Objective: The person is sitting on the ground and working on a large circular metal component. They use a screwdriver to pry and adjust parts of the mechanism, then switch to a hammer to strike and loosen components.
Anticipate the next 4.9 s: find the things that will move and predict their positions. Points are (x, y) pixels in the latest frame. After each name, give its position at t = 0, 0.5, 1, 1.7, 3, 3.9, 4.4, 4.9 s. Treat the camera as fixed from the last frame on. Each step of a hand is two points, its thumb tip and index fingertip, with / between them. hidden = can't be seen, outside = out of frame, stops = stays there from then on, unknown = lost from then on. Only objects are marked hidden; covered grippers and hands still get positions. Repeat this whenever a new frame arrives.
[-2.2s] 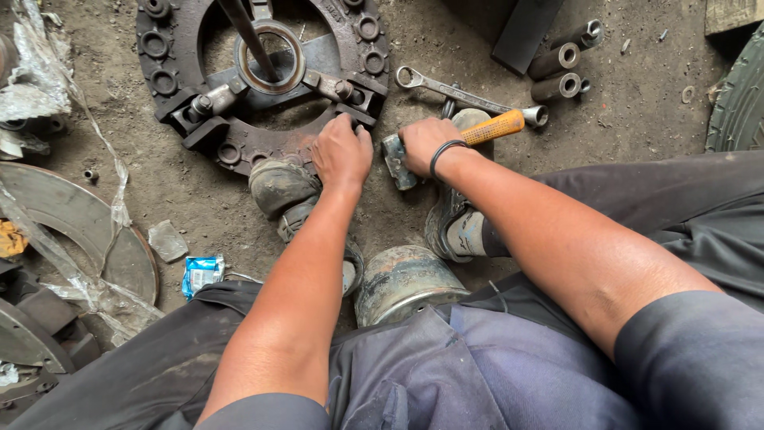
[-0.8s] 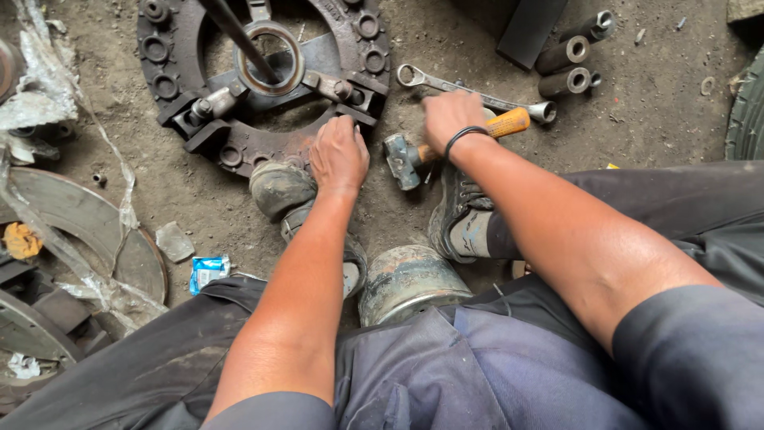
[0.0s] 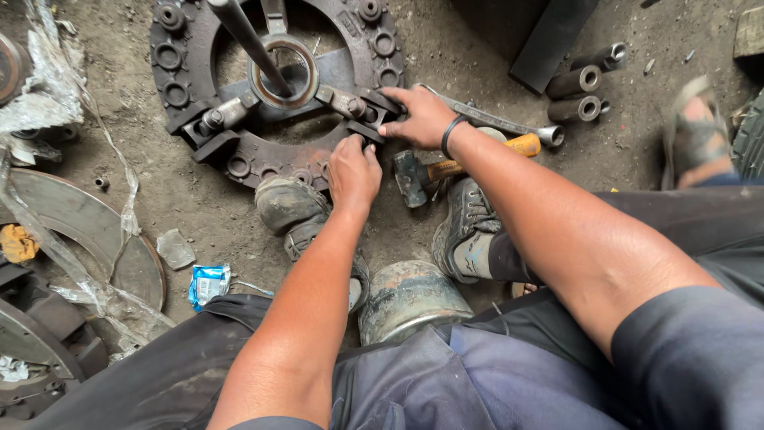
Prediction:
black-handled screwdriver: (476, 160) (476, 160) (454, 125) (458, 191) (412, 213) (435, 151) (454, 145) (461, 99)
left hand: (371, 147)/(364, 146) (374, 150)/(366, 142) (371, 156)/(364, 143) (378, 145)/(388, 155) (398, 162)/(394, 159) (352, 149)/(345, 148) (368, 144)/(354, 133) (372, 140)/(354, 136)
right hand: (383, 133)/(387, 92) (418, 113)/(425, 109) (452, 120)/(468, 96) (425, 135)/(443, 125) (423, 214)/(424, 188) (449, 152)/(440, 134) (472, 156)/(462, 134) (472, 117)/(480, 103)

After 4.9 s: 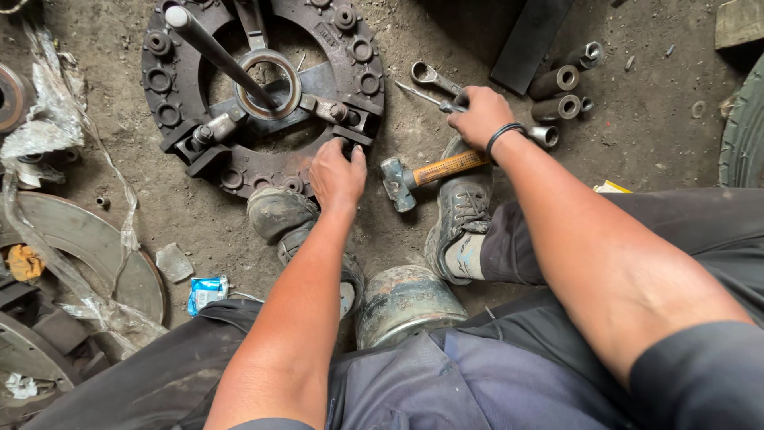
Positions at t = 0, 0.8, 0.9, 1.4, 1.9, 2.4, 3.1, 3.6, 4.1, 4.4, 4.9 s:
small sledge hammer with orange handle: (443, 168) (443, 168) (449, 162) (431, 193) (410, 198) (409, 196) (423, 204) (435, 211) stops
left hand: (358, 147)/(342, 145) (360, 148)/(350, 147) (357, 150)/(348, 147) (335, 140)/(338, 137) (342, 134)/(344, 143) (337, 130)/(342, 136) (350, 140)/(347, 139) (360, 148)/(349, 148) stops
right hand: (451, 120)/(459, 106) (440, 144)/(439, 132) (428, 177)/(426, 163) (406, 200)/(404, 186) (387, 203)/(388, 189) (386, 198)/(387, 186) (396, 212)/(399, 207) (410, 222)/(410, 216) stops

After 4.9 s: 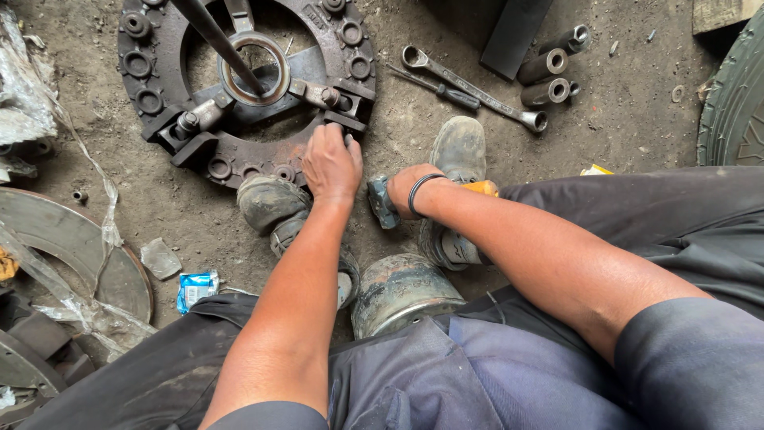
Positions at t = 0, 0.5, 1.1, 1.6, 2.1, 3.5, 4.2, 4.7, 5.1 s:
small sledge hammer with orange handle: (430, 196) (432, 196) (432, 196) (433, 195) (432, 197) (431, 162) stops

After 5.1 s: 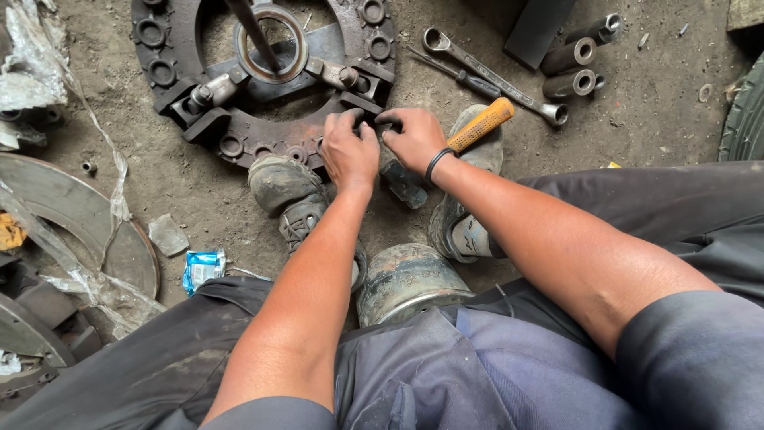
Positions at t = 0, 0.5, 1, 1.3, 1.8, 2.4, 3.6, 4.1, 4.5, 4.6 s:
left hand: (364, 124)/(357, 115) (363, 138)/(361, 118) (354, 116)/(352, 116) (357, 116)/(358, 119) (358, 116)/(360, 125) (352, 121)/(347, 118) (357, 123)/(346, 126) (362, 127)/(353, 125) (357, 123)/(351, 115) (356, 124)/(352, 112)
right hand: (385, 135)/(380, 117) (380, 163)/(374, 117) (372, 140)/(371, 125) (374, 124)/(368, 129) (374, 125)/(373, 127) (365, 138)/(368, 122) (376, 137)/(376, 131) (378, 130)/(382, 125) (373, 140)/(367, 117) (374, 140)/(368, 115)

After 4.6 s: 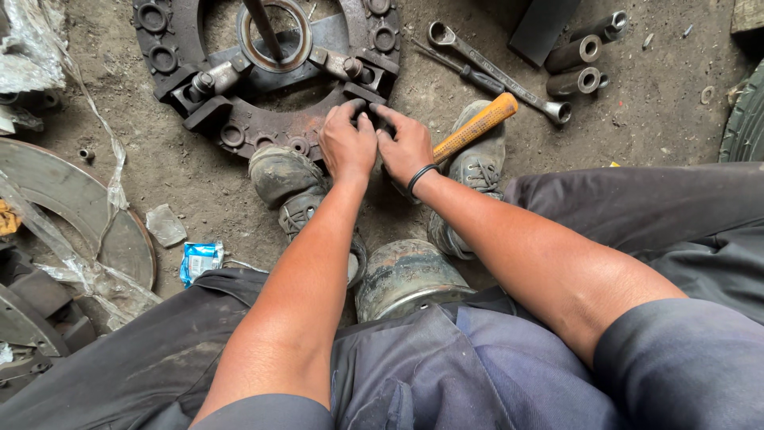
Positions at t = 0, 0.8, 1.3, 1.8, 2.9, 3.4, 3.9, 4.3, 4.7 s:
right hand: (380, 132)/(376, 106) (381, 145)/(377, 107) (381, 149)/(378, 110) (382, 142)/(376, 108) (381, 141)/(376, 108) (382, 138)/(378, 109) (384, 130)/(384, 120) (383, 117)/(400, 106) (384, 127)/(393, 105)

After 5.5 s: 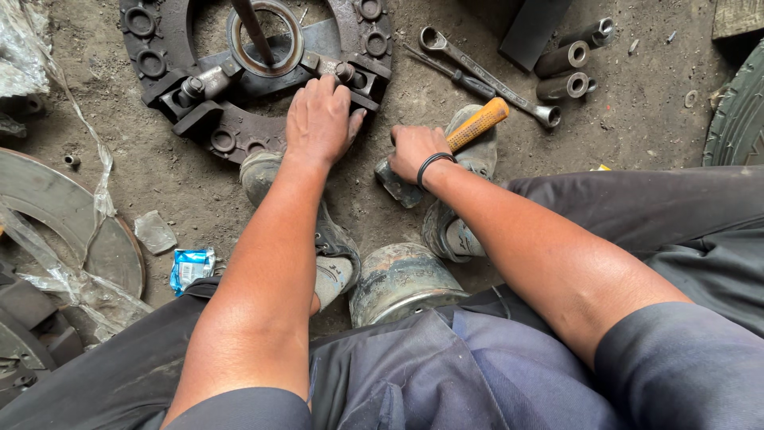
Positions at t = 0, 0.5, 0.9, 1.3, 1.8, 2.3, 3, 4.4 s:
black-handled screwdriver: (451, 73) (451, 73) (454, 74) (456, 75) (409, 108) (417, 147) (422, 139) (421, 148)
left hand: (361, 114)/(343, 102) (325, 119)/(324, 115) (322, 126)/(316, 120) (350, 99)/(349, 108) (348, 96)/(350, 102) (358, 92)/(348, 105) (352, 94)/(347, 96) (358, 107)/(350, 100)
right hand: (395, 156)/(398, 144) (414, 102)/(421, 93) (442, 93)/(451, 73) (425, 72)/(435, 53) (396, 112)/(401, 105) (419, 156)/(418, 144) (417, 143)/(416, 136) (416, 155)/(417, 145)

